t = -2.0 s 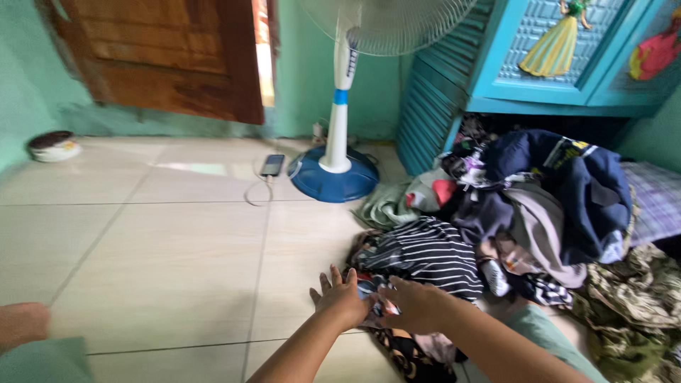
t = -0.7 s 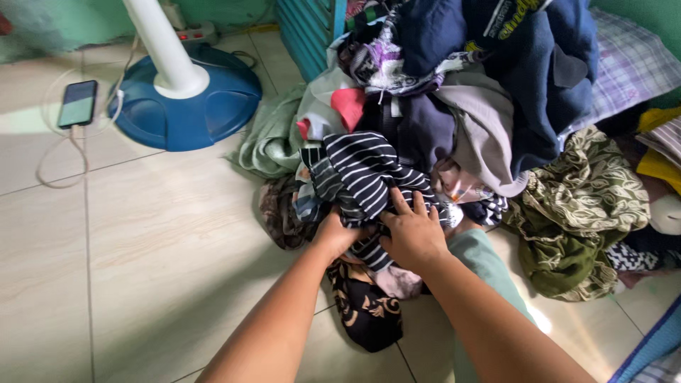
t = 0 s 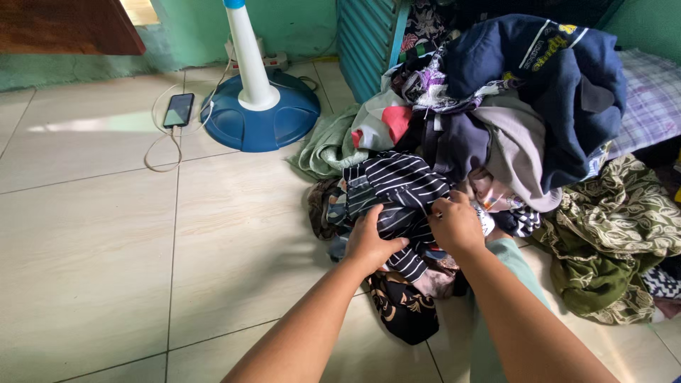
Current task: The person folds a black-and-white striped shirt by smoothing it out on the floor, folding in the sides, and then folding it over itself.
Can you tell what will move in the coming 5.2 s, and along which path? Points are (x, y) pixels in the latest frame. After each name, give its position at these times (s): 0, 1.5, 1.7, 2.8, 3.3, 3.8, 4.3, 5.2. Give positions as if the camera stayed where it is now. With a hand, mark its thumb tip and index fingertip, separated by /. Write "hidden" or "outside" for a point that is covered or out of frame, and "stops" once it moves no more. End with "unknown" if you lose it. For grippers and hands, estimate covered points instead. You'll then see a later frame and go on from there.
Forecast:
black-and-white striped shirt: (396, 202) (238, 324) (240, 374) (210, 311) (167, 295) (195, 298) (212, 345) (206, 313)
left hand: (405, 243)/(377, 203) (268, 309)/(222, 229) (228, 287)/(239, 271) (237, 320)/(222, 245) (115, 229)/(137, 214) (97, 250)/(116, 272) (190, 274)/(201, 273) (149, 281)/(134, 238)
right hand: (431, 217)/(434, 208) (274, 235)/(277, 238) (215, 300)/(246, 269) (238, 223)/(231, 231) (207, 309)/(220, 230) (265, 186)/(262, 201) (228, 214)/(230, 225) (269, 218)/(263, 212)

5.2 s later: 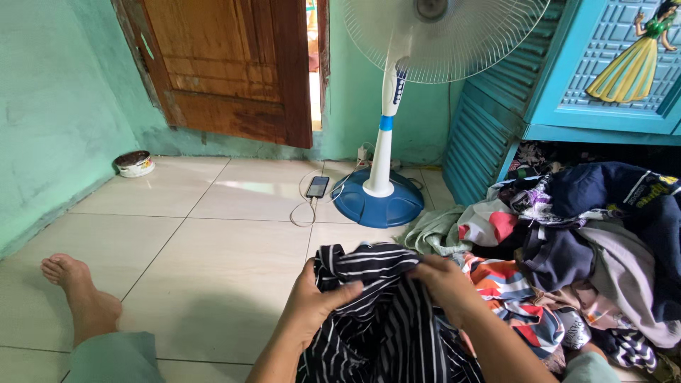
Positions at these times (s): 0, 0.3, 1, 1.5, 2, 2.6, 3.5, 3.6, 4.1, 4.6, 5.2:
black-and-white striped shirt: (378, 319) (380, 311) (376, 336) (384, 349) (355, 279) (390, 325) (370, 310) (369, 315) (428, 264) (347, 276) (309, 330)
left hand: (356, 283)/(338, 257) (337, 272)/(337, 263) (295, 296)/(289, 274) (311, 282)/(347, 301) (279, 199)/(326, 188) (291, 231)/(305, 218) (258, 220)/(280, 227) (255, 219)/(275, 213) (375, 165)/(389, 173) (270, 218)/(281, 209) (304, 333)/(298, 305)
right hand: (416, 269)/(408, 265) (424, 260)/(420, 255) (438, 283)/(445, 276) (408, 303)/(410, 281) (389, 330)/(401, 310) (458, 252)/(454, 246) (473, 268)/(452, 258) (477, 273)/(452, 260) (542, 236)/(533, 241) (372, 288)/(366, 253) (322, 325)/(323, 306)

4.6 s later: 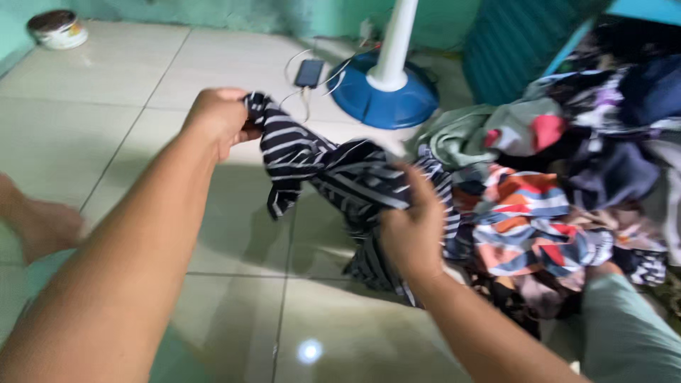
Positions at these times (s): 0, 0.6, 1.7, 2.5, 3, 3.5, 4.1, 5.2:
black-and-white striped shirt: (356, 191) (305, 244) (295, 268) (293, 274) (288, 266) (283, 252) (307, 264) (363, 188)
left hand: (248, 111)/(264, 98) (300, 247)/(290, 217) (242, 258)/(214, 245) (233, 253)/(223, 241) (195, 234)/(188, 230) (186, 226)/(181, 221) (249, 290)/(232, 261) (290, 161)/(299, 134)
right hand: (392, 210)/(389, 164) (320, 240)/(320, 219) (308, 294)/(306, 261) (272, 265)/(272, 238) (282, 264)/(287, 232) (223, 238)/(203, 221) (287, 197)/(284, 190) (505, 129)/(510, 124)

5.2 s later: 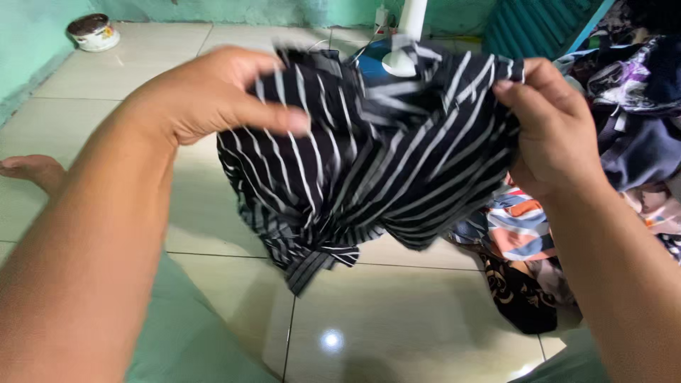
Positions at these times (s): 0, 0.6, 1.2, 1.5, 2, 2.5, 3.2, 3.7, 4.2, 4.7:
black-and-white striped shirt: (362, 154) (367, 242) (364, 232) (353, 254) (359, 242) (359, 262) (355, 243) (374, 245) (378, 257) (375, 260)
left hand: (291, 127)/(300, 104) (292, 188)/(291, 182) (306, 209)/(318, 190) (301, 201)/(306, 198) (312, 210)/(310, 201) (302, 217)/(306, 202) (285, 165)/(288, 173) (321, 188)/(333, 216) (333, 200)/(330, 193) (306, 182)/(300, 172)
right hand: (500, 91)/(504, 85) (464, 170)/(461, 155) (474, 156)/(477, 146) (463, 169)/(464, 158) (468, 142)/(463, 148) (459, 172)/(465, 165) (466, 139)/(463, 145) (473, 134)/(471, 139) (462, 167)/(458, 157) (458, 201)/(474, 200)

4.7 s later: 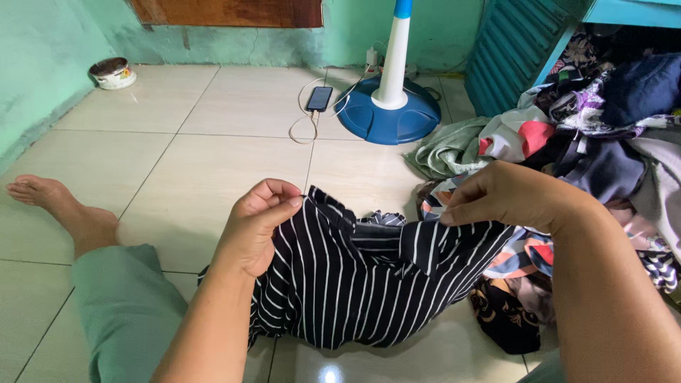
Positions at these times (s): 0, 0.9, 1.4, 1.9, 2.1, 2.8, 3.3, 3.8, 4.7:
black-and-white striped shirt: (362, 277) (355, 258) (360, 268) (374, 252) (364, 246) (335, 214) (347, 249) (338, 237) (411, 197)
left hand: (298, 203)/(293, 194) (306, 206)/(304, 181) (313, 224)/(307, 214) (323, 248)/(341, 236) (318, 244)/(328, 228) (235, 139)/(236, 156) (235, 150)/(286, 184) (241, 179)/(238, 170) (384, 59)/(397, 45)
right hand: (437, 220)/(454, 219) (440, 176)/(434, 158) (444, 179)/(445, 164) (457, 136)/(455, 137) (458, 139)/(457, 137) (439, 161)/(435, 151) (414, 221)/(399, 190) (440, 204)/(412, 172) (531, 115)/(495, 110)

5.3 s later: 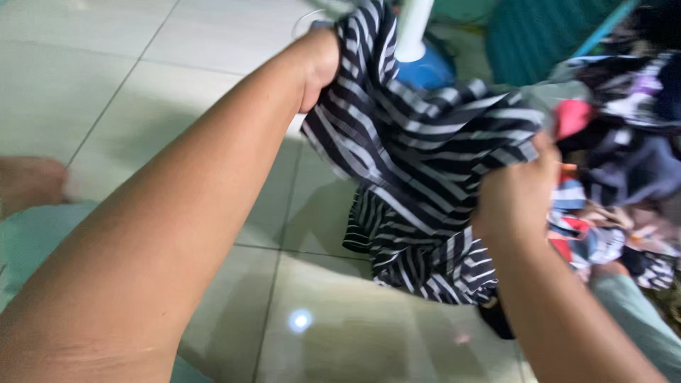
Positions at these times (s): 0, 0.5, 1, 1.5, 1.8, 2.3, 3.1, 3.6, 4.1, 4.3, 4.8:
black-and-white striped shirt: (426, 170) (295, 204) (270, 215) (265, 211) (263, 202) (265, 204) (268, 207) (280, 209) (287, 201) (296, 189) (284, 189)
left hand: (345, 55)/(360, 54) (152, 128)/(162, 119) (213, 178)/(208, 158) (231, 228)/(211, 234) (233, 153)/(224, 143) (230, 158)/(222, 161) (263, 179)/(244, 156) (311, 181)/(300, 162) (297, 163)/(284, 150) (299, 130)/(293, 121) (293, 194)/(273, 166)
right hand: (506, 157)/(519, 141) (220, 239)/(221, 215) (259, 166)/(266, 158) (292, 175)/(298, 180) (282, 151)/(292, 148) (304, 149)/(304, 147) (345, 170)/(328, 153) (336, 173)/(345, 167) (387, 139)/(396, 128) (408, 120)/(416, 112) (343, 176)/(360, 152)

